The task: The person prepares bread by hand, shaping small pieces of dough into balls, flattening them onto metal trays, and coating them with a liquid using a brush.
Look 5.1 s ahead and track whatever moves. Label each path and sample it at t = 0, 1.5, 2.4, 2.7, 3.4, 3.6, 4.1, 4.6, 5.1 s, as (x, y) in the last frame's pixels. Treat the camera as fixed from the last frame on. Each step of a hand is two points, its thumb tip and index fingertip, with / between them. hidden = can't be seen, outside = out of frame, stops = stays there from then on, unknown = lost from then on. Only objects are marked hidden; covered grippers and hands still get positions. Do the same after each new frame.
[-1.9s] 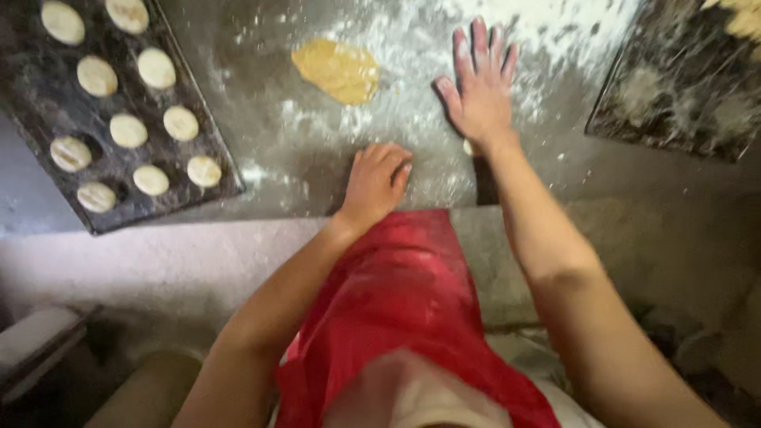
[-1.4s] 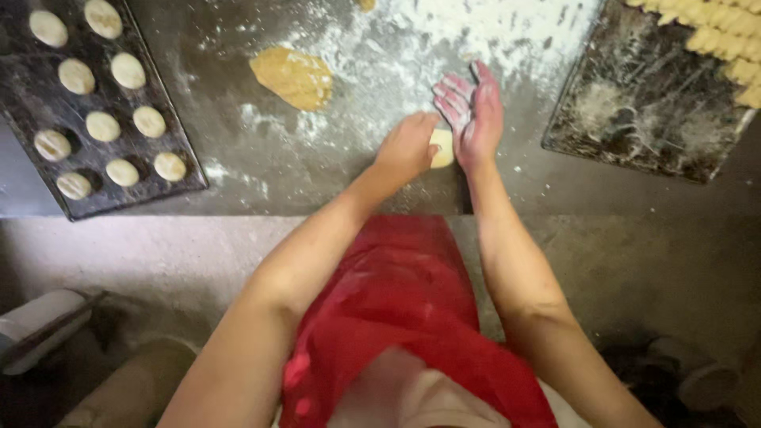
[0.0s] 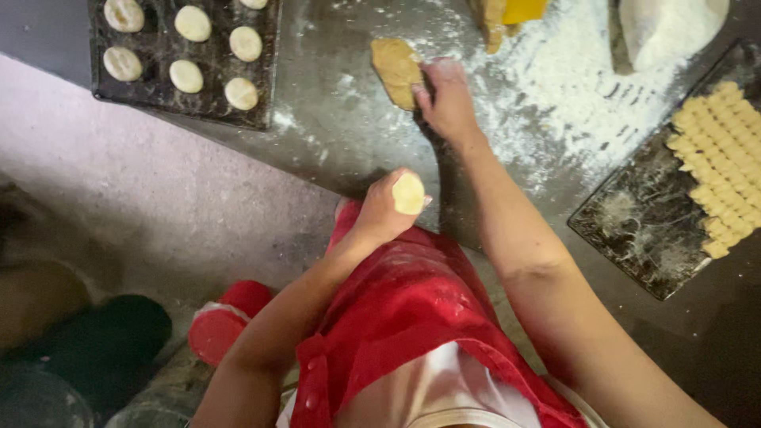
small pale dough round: (408, 193) (524, 149) (422, 137) (437, 154) (461, 164) (466, 166) (425, 88) hidden hidden
left hand: (427, 200)/(412, 179) (523, 149)/(526, 134) (439, 140)/(430, 138) (430, 162)/(437, 139) (394, 161)/(406, 144) (390, 172)/(400, 155) (382, 176)/(389, 163) (243, 205)/(237, 192) (390, 149)/(394, 132)
right hand: (421, 87)/(428, 60) (535, 151)/(565, 101) (468, 147)/(467, 133) (444, 166)/(445, 151) (451, 122)/(461, 102) (492, 126)/(497, 112) (424, 100)/(429, 73) (171, 49)/(162, 44) (605, 148)/(605, 139)

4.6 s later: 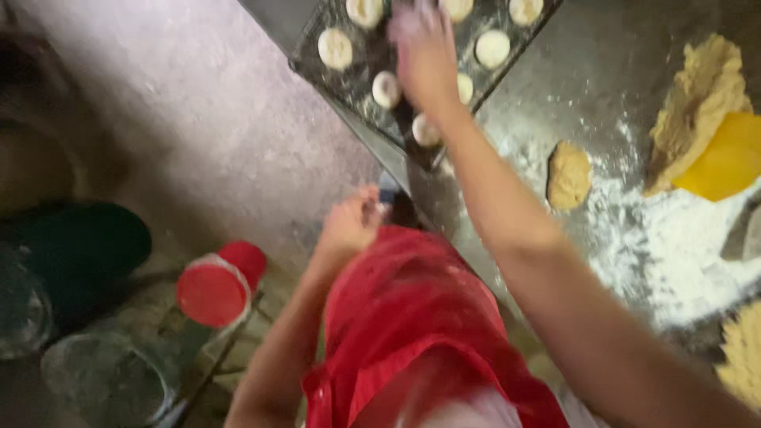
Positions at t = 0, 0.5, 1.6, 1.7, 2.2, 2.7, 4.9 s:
tiny scrap of dough: hidden hidden (621, 251) (608, 237) hidden hidden hidden
left hand: (378, 210)/(374, 193) (540, 222)/(547, 207) (622, 257)/(632, 248) (605, 250)/(613, 236) (607, 279)/(626, 261) (586, 271)/(598, 258) (552, 253)/(571, 241)
right hand: (401, 41)/(394, 32) (720, 305)/(725, 299) (718, 270)/(742, 260) (689, 253)/(754, 255) (691, 249)/outside (641, 244)/(683, 235) (586, 156)/(601, 149)

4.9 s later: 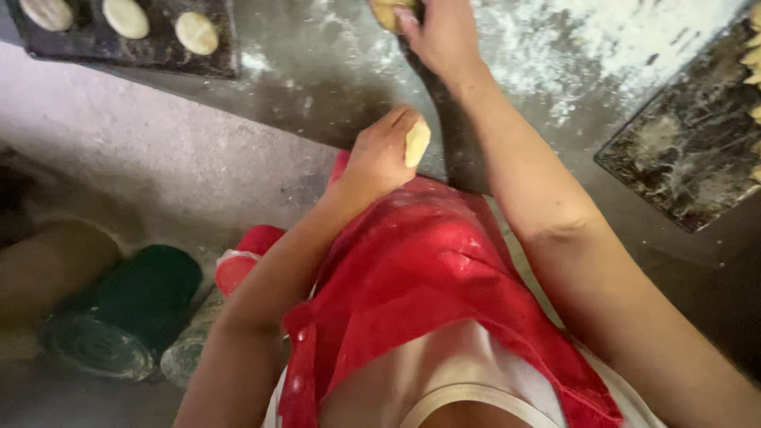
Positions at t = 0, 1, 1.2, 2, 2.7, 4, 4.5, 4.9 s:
small pale dough round: (416, 141) (345, 38) (345, 36) (260, 19) (372, 13) (543, 94) (512, 77) (512, 77)
left hand: (411, 146)/(416, 125) (426, 102)/(429, 78) (429, 104)/(434, 72) (373, 100)/(360, 64) (452, 78)/(446, 56) (481, 117)/(486, 93) (446, 107)/(457, 82) (422, 112)/(435, 85)
right hand: (404, 16)/outside (418, 96)/(422, 65) (425, 92)/(422, 67) (560, 27)/(560, 9) (444, 64)/outside (491, 112)/(496, 94) (526, 89)/(519, 81) (544, 50)/(560, 27)

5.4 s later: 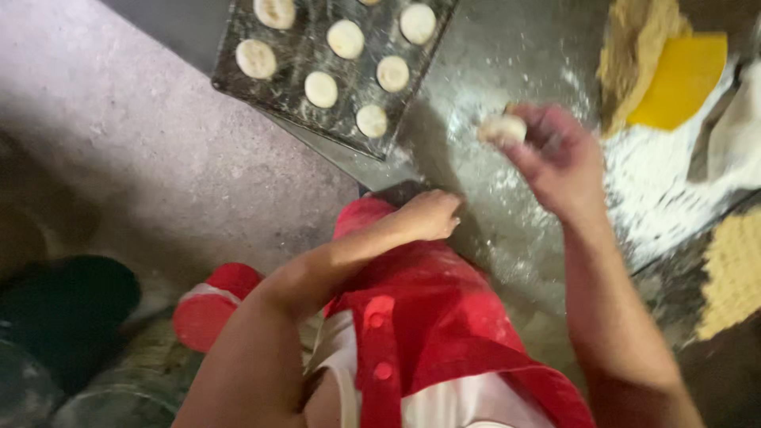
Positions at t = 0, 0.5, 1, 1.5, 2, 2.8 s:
metal baking tray of dough balls: (342, 45) (342, 45) (342, 45) (342, 45) (342, 45) (433, 51)
left hand: (456, 220)/(459, 203) (355, 211)/(349, 196) (404, 194)/(398, 190) (382, 226)/(376, 224) (264, 195)/(265, 195) outside

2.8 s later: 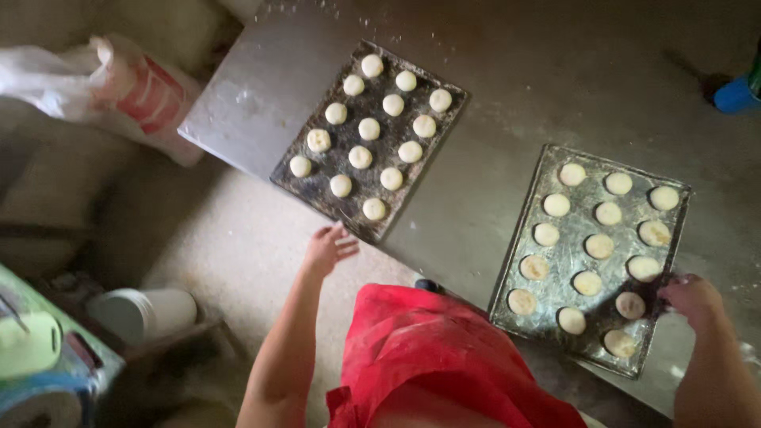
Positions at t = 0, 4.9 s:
metal baking tray of dough balls: (591, 256) (540, 264)
left hand: (338, 228)/(338, 229) (331, 104)/(320, 107)

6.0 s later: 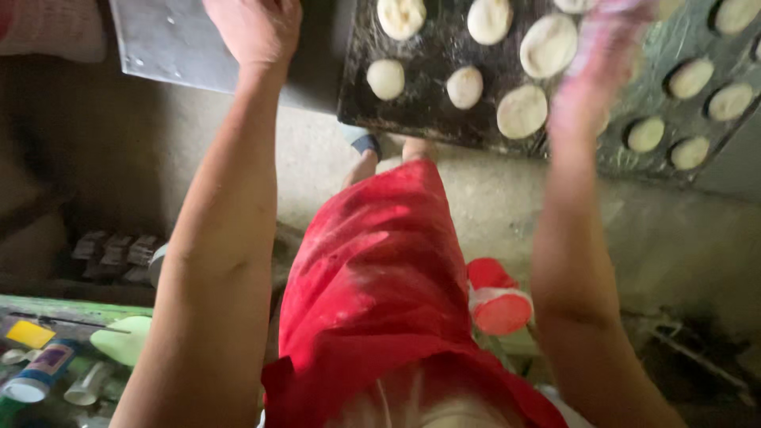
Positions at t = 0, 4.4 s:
right hand: (617, 22)/outside (418, 4)/outside

